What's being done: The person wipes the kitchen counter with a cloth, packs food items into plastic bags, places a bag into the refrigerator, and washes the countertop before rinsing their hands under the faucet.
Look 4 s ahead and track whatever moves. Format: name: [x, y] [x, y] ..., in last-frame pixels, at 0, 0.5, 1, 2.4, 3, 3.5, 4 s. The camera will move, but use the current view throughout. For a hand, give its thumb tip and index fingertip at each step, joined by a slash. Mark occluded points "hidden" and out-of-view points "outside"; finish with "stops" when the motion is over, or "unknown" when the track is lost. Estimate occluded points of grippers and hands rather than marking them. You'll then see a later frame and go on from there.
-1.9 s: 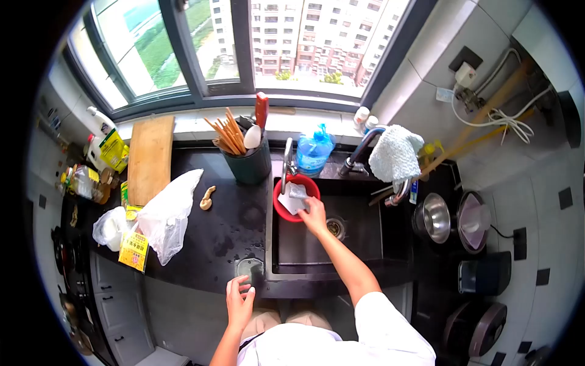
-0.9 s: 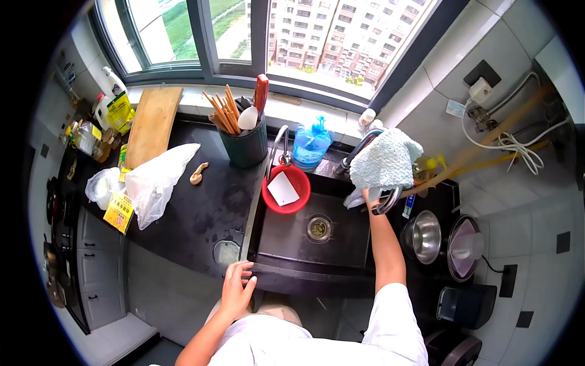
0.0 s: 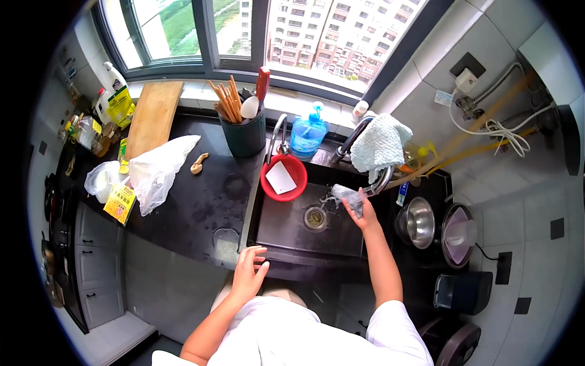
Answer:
small gray cleaning cloth: [347, 197] [352, 175] [342, 243] [229, 167] [240, 214] [242, 208] [206, 233]
left hand: [267, 265]/[265, 250] [253, 267]/[248, 253] [263, 262]/[259, 248] [151, 251]/[150, 241] [164, 251]/[165, 240] [166, 257]/[167, 247] [180, 257]/[181, 247]
right hand: [361, 188]/[352, 189] [354, 166]/[360, 156] [344, 239]/[341, 237] [219, 183]/[229, 169] [237, 224]/[239, 212] [235, 220]/[239, 209] [202, 250]/[200, 238]

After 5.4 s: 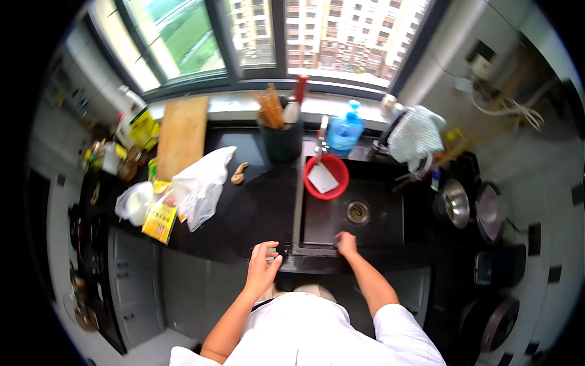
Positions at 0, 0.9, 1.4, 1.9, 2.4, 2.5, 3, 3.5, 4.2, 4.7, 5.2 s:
small gray cleaning cloth: [337, 242] [220, 200] [175, 201] stops
wooden cutting board: [183, 136] [183, 136] [183, 136] [183, 139] [165, 129] [160, 117] [163, 87] [175, 78] [184, 79] stops
large translucent plastic bag with a little white powder: [201, 187] [211, 187] [215, 188] [215, 188] [215, 188] [215, 188] [215, 188] [215, 188] [215, 188] [193, 144] [199, 149]
left hand: [280, 258]/[277, 245] [200, 212]/[183, 193] [170, 215]/[161, 199] [156, 218]/[154, 202] [149, 213]/[149, 200] [149, 213]/[148, 199] [149, 214]/[147, 201] [147, 207]/[145, 196] [188, 237]/[178, 207] [172, 153]/[170, 157] [175, 163]/[173, 152]
right hand: [341, 241]/[336, 235] [262, 205]/[265, 195] [227, 159]/[232, 149] [204, 125]/[214, 130] [176, 114]/[182, 114] [168, 101]/[175, 100] [165, 75]/[169, 67] [186, 62]/[176, 56] [232, 169]/[213, 149] [197, 143]/[202, 139] [198, 168]/[213, 148]

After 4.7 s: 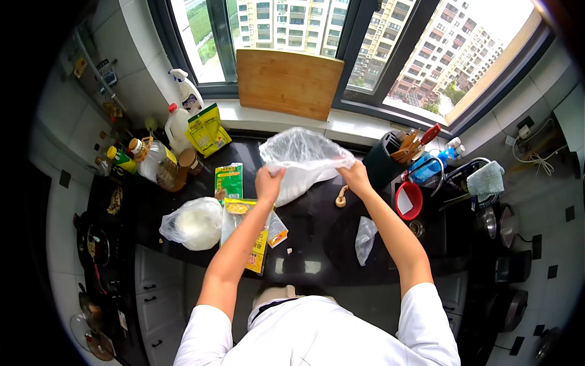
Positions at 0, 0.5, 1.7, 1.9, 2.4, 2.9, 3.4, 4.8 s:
large translucent plastic bag with a little white powder: [302, 163] [297, 167] [315, 208] [321, 199] [317, 181] [319, 205] [323, 198] [311, 225]
left hand: [283, 172]/[275, 175] [275, 181]/[264, 167] [306, 201]/[304, 179] [309, 194]/[305, 179] [305, 183]/[306, 189] [310, 200]/[304, 194] [307, 193]/[314, 204] [306, 228]/[315, 221]
right hand: [335, 168]/[337, 163] [320, 193]/[334, 171] [311, 191]/[314, 188] [326, 183]/[314, 181] [348, 181]/[359, 167] [322, 196]/[323, 193] [321, 180]/[317, 187] [314, 207]/[311, 201]

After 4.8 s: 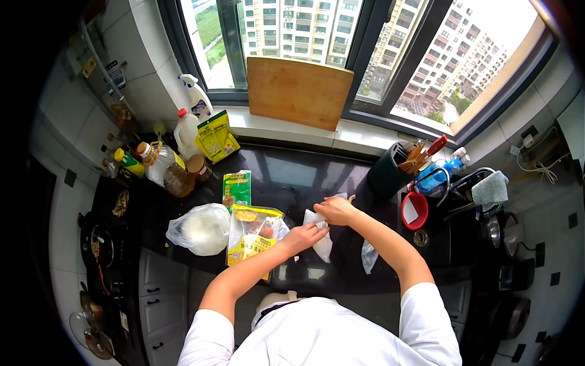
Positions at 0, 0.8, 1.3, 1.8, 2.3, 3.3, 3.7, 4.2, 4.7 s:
large translucent plastic bag with a little white powder: [319, 233] [344, 243] [331, 257] [325, 257] [318, 257] [329, 261] [330, 262] [329, 262] [325, 262]
left hand: [314, 237]/[324, 230] [333, 243]/[338, 238] [330, 243]/[328, 234] [331, 253]/[325, 223] [319, 247]/[319, 227] [329, 251]/[329, 240] [329, 264]/[334, 246] [323, 257]/[329, 242] [323, 259]/[327, 245]
right hand: [323, 216]/[320, 211] [343, 239]/[345, 231] [341, 255]/[339, 244] [334, 256]/[334, 247] [323, 252]/[325, 242] [330, 252]/[336, 250] [332, 254]/[336, 251] [330, 263]/[332, 252] [331, 258]/[334, 250]

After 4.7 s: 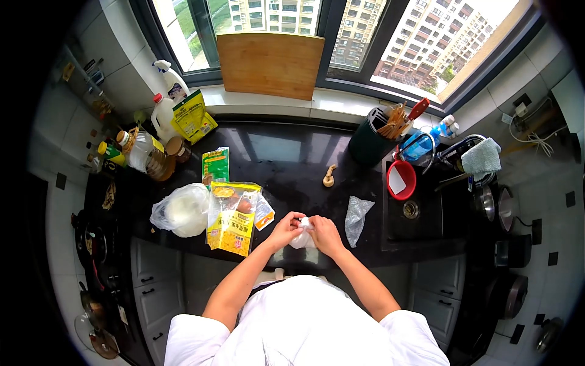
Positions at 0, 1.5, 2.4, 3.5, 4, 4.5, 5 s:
large translucent plastic bag with a little white powder: [303, 234] [305, 227] [302, 142] stops
yellow and clear food pouch: [233, 217] [233, 217] [231, 216] [245, 130] [253, 151] stops
left hand: [302, 232]/[304, 216] [293, 230]/[289, 210] [213, 248]/[197, 226] [222, 143]/[220, 133] [212, 168]/[200, 168] [210, 165]/[200, 163] [197, 164]/[197, 163]
right hand: [309, 230]/[312, 222] [308, 225]/[310, 223] [258, 248]/[236, 228] [264, 132]/[263, 120] [257, 225]/[268, 210] [256, 222]/[267, 206] [258, 208]/[255, 204]

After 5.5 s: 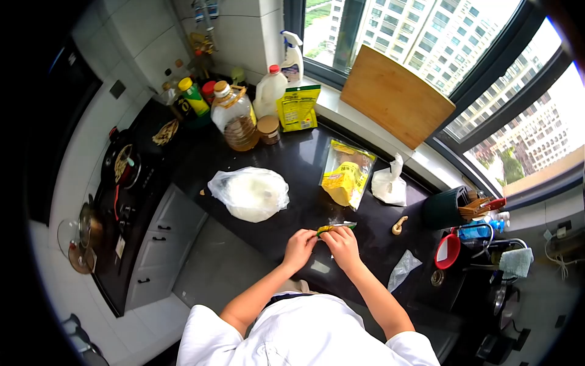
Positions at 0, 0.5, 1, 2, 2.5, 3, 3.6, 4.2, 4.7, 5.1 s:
plastic bag full of white flour: [250, 193] [250, 193] [250, 193] [250, 193] [250, 193] [247, 189] [216, 171] [219, 180] [223, 183] [238, 184]
green seasoning packet: [335, 229] [314, 247] [310, 179] [292, 107] [293, 114] stops
small white and orange sachet: [339, 225] [313, 250] [305, 191] [295, 121] [297, 126] stops
left hand: [315, 238]/[316, 233] [306, 248]/[305, 246] [268, 215]/[266, 204] [216, 181]/[219, 176] [211, 177]/[203, 165] [217, 189]/[213, 193] [219, 187]/[221, 161] [227, 168]/[235, 180] [220, 173]/[217, 171] [220, 190]/[218, 190]
right hand: [326, 240]/[325, 236] [324, 252]/[324, 245] [317, 189]/[318, 187] [298, 108]/[298, 103] [291, 137]/[291, 126] [281, 200]/[285, 201] [220, 170]/[226, 167] [237, 176]/[237, 175] [230, 167]/[230, 167] [265, 160]/[268, 163]

